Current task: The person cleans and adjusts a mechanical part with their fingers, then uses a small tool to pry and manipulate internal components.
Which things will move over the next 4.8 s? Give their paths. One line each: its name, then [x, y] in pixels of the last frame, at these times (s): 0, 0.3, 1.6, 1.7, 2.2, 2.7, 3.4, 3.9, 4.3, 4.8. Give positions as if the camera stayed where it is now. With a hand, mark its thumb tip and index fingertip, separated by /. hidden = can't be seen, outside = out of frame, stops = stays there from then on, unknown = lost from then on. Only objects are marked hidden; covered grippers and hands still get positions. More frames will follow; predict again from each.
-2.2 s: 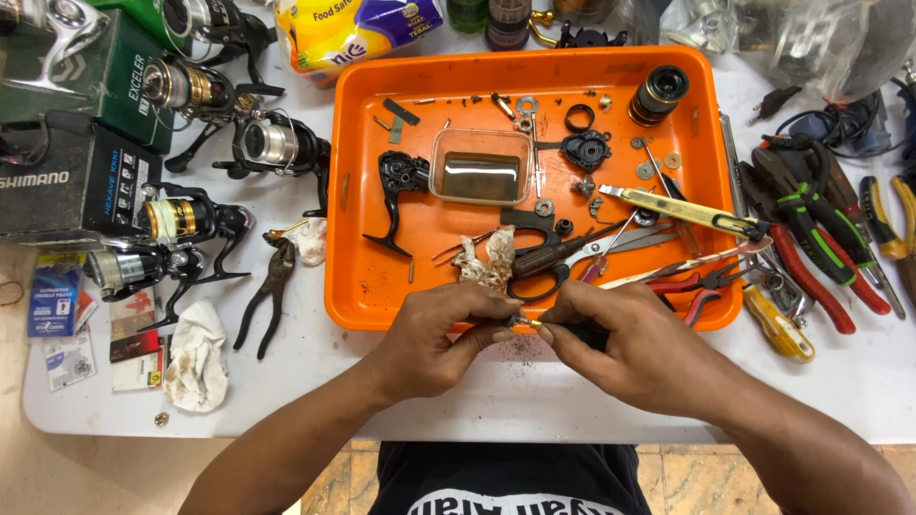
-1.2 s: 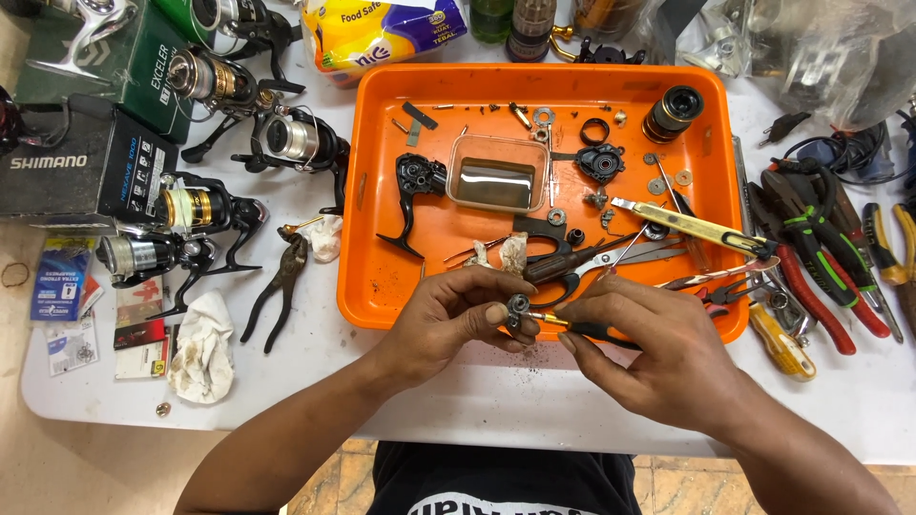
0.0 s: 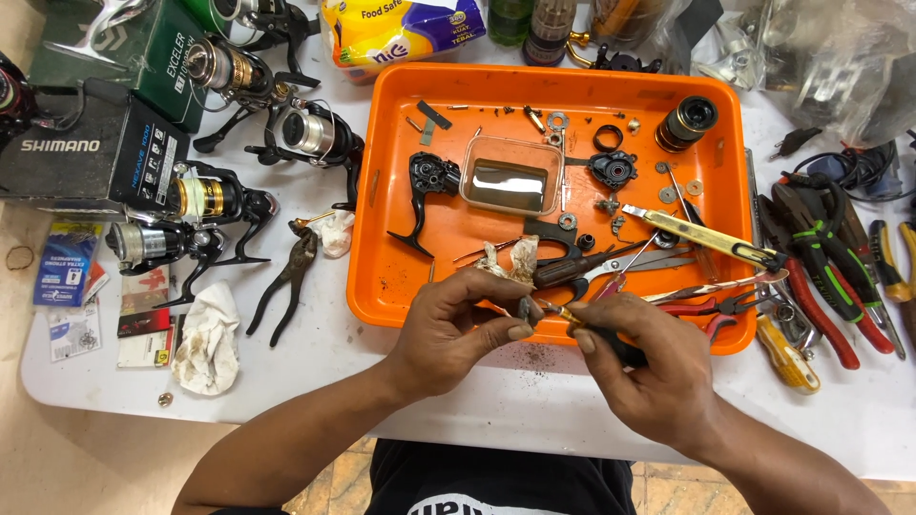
small grey metal reel part: [528, 310] [524, 313] [530, 328] [526, 324] [526, 336] [520, 333] [523, 341] [514, 332] [527, 339] [515, 322]
small black and orange screwdriver: [601, 335] [594, 348] [593, 355] [590, 355] [583, 353] [588, 353] [580, 361] [575, 362] [589, 370] [599, 347]
left hand: [524, 332]/[527, 292] [515, 325]/[528, 294] [520, 340]/[531, 305] [523, 341]/[523, 309] [531, 360]/[516, 332] [522, 354]/[510, 324] [524, 357]/[514, 336] [515, 344]/[489, 338] [532, 356]/[519, 339] [506, 336]/[508, 305]
right hand: [578, 336]/[579, 313] [573, 349]/[576, 328] [569, 353]/[557, 330] [566, 353]/[560, 333] [556, 366]/[545, 344] [566, 363]/[559, 346] [566, 371]/[555, 349] [555, 369]/[553, 345] [569, 373]/[563, 355] [579, 352]/[564, 341]

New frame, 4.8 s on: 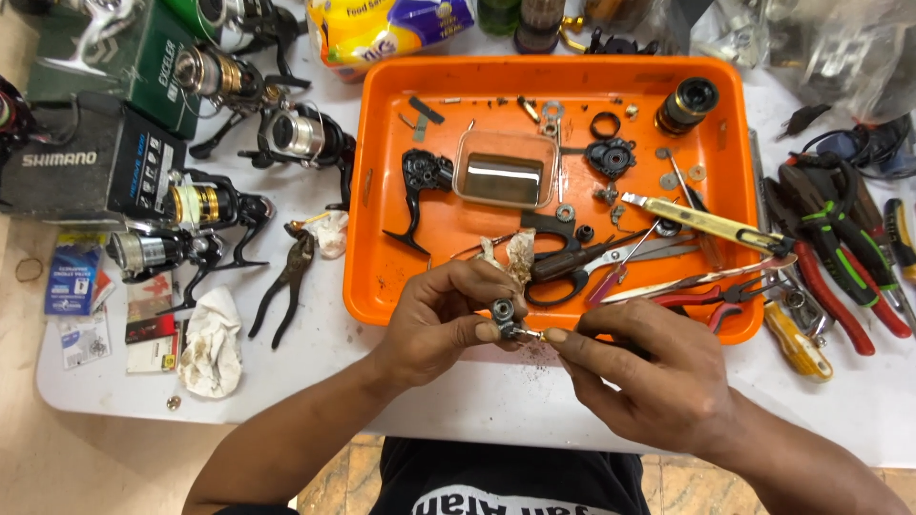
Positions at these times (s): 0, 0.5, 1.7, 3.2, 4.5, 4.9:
small grey metal reel part: [505, 318] [517, 324] [512, 326] [523, 333] [526, 315] [517, 310]
left hand: [496, 332]/[498, 301] [513, 336]/[509, 314] [504, 338]/[509, 310] [509, 343]/[522, 318] [518, 325]/[532, 296] [515, 314]/[519, 296]
right hand: [570, 347]/[554, 335] [566, 355]/[558, 334] [563, 358]/[553, 339] [567, 351]/[550, 335] [574, 337]/[569, 311] [555, 345]/[532, 292]

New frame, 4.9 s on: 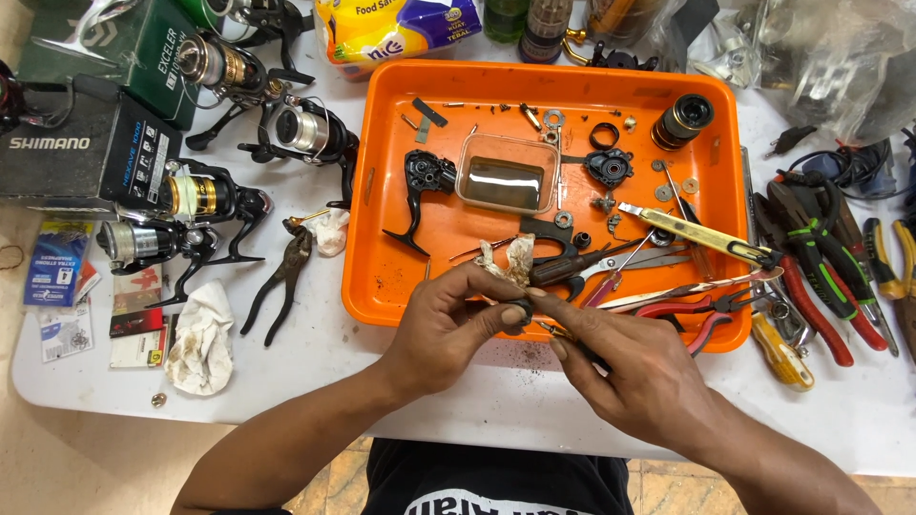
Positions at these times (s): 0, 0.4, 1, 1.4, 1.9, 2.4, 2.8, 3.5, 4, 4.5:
small grey metal reel part: [521, 310] [536, 315] stops
right hand: [557, 347]/[537, 294] [564, 330]/[541, 285] [562, 336]/[540, 293] [567, 332]/[538, 292] [564, 335]/[538, 292] [568, 330]/[540, 290] [568, 330]/[541, 293] [566, 330]/[537, 282] [561, 320]/[535, 283] [550, 321]/[546, 275]

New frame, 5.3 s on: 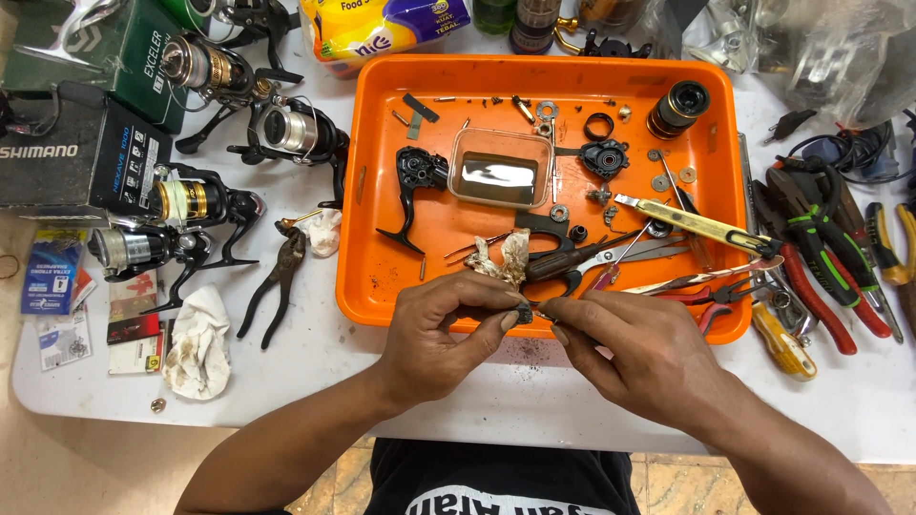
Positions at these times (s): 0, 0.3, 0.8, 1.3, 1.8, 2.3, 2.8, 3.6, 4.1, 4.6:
small grey metal reel part: [524, 313] [524, 314] [529, 315] [527, 311] [525, 313] [530, 314] [527, 334] [532, 327] [532, 326] [525, 319]
small black and orange screwdriver: [588, 342] [589, 348] hidden hidden hidden hidden [584, 326] [594, 323] [591, 347] [581, 341]
left hand: [517, 319]/[517, 302] [519, 322]/[520, 308] [521, 323]/[524, 307] [519, 320]/[526, 304] [519, 319]/[522, 303] [524, 324]/[527, 308] [529, 327]/[522, 314] [535, 361]/[535, 305] [527, 353]/[531, 306] [528, 347]/[521, 304]
right hand: [559, 326]/[548, 308] [558, 330]/[539, 307] [542, 332]/[541, 308] [558, 326]/[540, 303] [553, 327]/[537, 304] [543, 328]/[545, 312] [547, 334]/[552, 319] [578, 321]/[556, 285] [559, 345]/[542, 292] [535, 333]/[534, 296]

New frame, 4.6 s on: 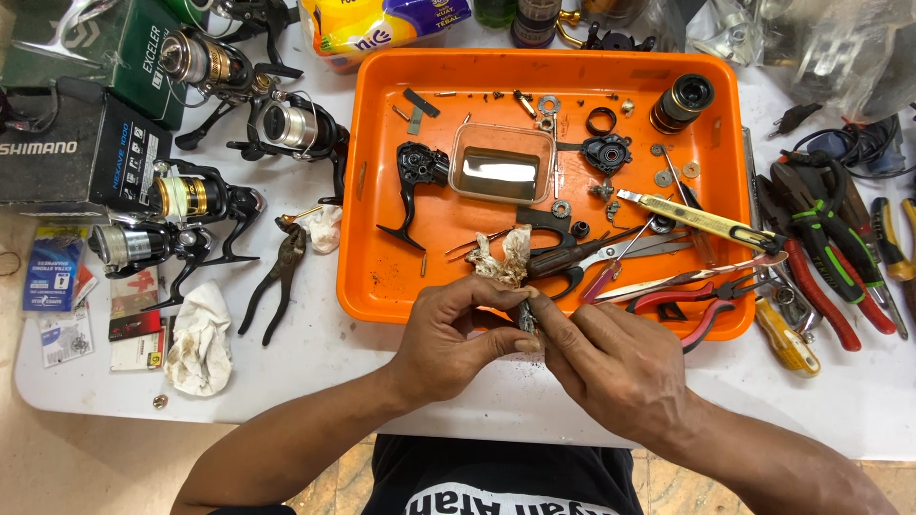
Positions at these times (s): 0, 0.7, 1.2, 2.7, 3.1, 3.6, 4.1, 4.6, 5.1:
small grey metal reel part: [527, 318] [531, 328] [537, 336] [523, 315] [528, 379] [529, 401] [530, 350] [528, 334] [535, 339]
small black and orange screwdriver: [608, 342] hidden [626, 324] [596, 328] [583, 399] [585, 409] stops
yellow utility knife: [697, 217] [697, 217] [697, 217] [697, 217] [697, 217] [697, 217] [662, 212] [622, 338] [611, 341]
left hand: [530, 345]/[523, 302] [530, 355]/[536, 307] [537, 362]/[545, 316] [528, 343]/[531, 296] [533, 407]/[545, 367] [534, 433]/[545, 397] [525, 379]/[538, 329] [523, 364]/[529, 313] [536, 371]/[540, 317]
right hand: [538, 331]/[536, 295] [563, 321]/[560, 307] [535, 341]/[601, 342] [566, 319]/[573, 309] [571, 397]/[600, 394] [567, 381]/[599, 363] [660, 214]/[665, 202] [576, 340]/[556, 288] [564, 346]/[559, 329]

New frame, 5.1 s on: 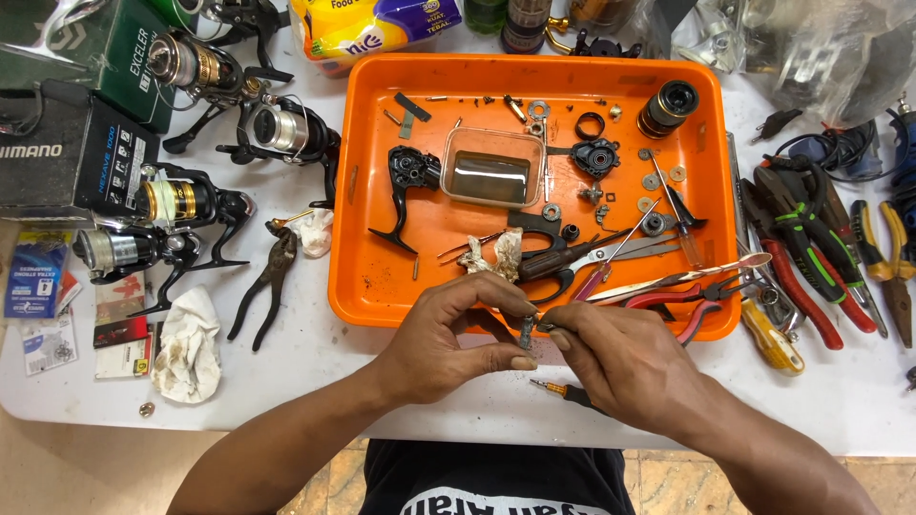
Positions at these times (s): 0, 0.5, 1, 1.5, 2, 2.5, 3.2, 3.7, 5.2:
small grey metal reel part: [527, 333] [528, 335] [528, 335] [527, 334] [527, 334] [522, 340] [525, 345] [524, 348] [519, 367]
yellow utility knife: [601, 332] hidden hidden hidden hidden [612, 334] [631, 335] [633, 336] [623, 347]
left hand: [528, 365]/[532, 312] [531, 368]/[529, 317] [531, 367]/[527, 319] [530, 363]/[524, 319] [524, 362]/[529, 316] [520, 366]/[513, 293] [520, 373]/[508, 291] [521, 372]/[506, 290] [515, 388]/[514, 303]
right hand: [555, 340]/[550, 324] [554, 333]/[549, 325] [550, 336]/[547, 330] [547, 335]/[547, 331] [549, 333]/[553, 325] [535, 361]/[522, 294] [536, 354]/[516, 296] [536, 348]/[506, 305] [532, 362]/[505, 327]

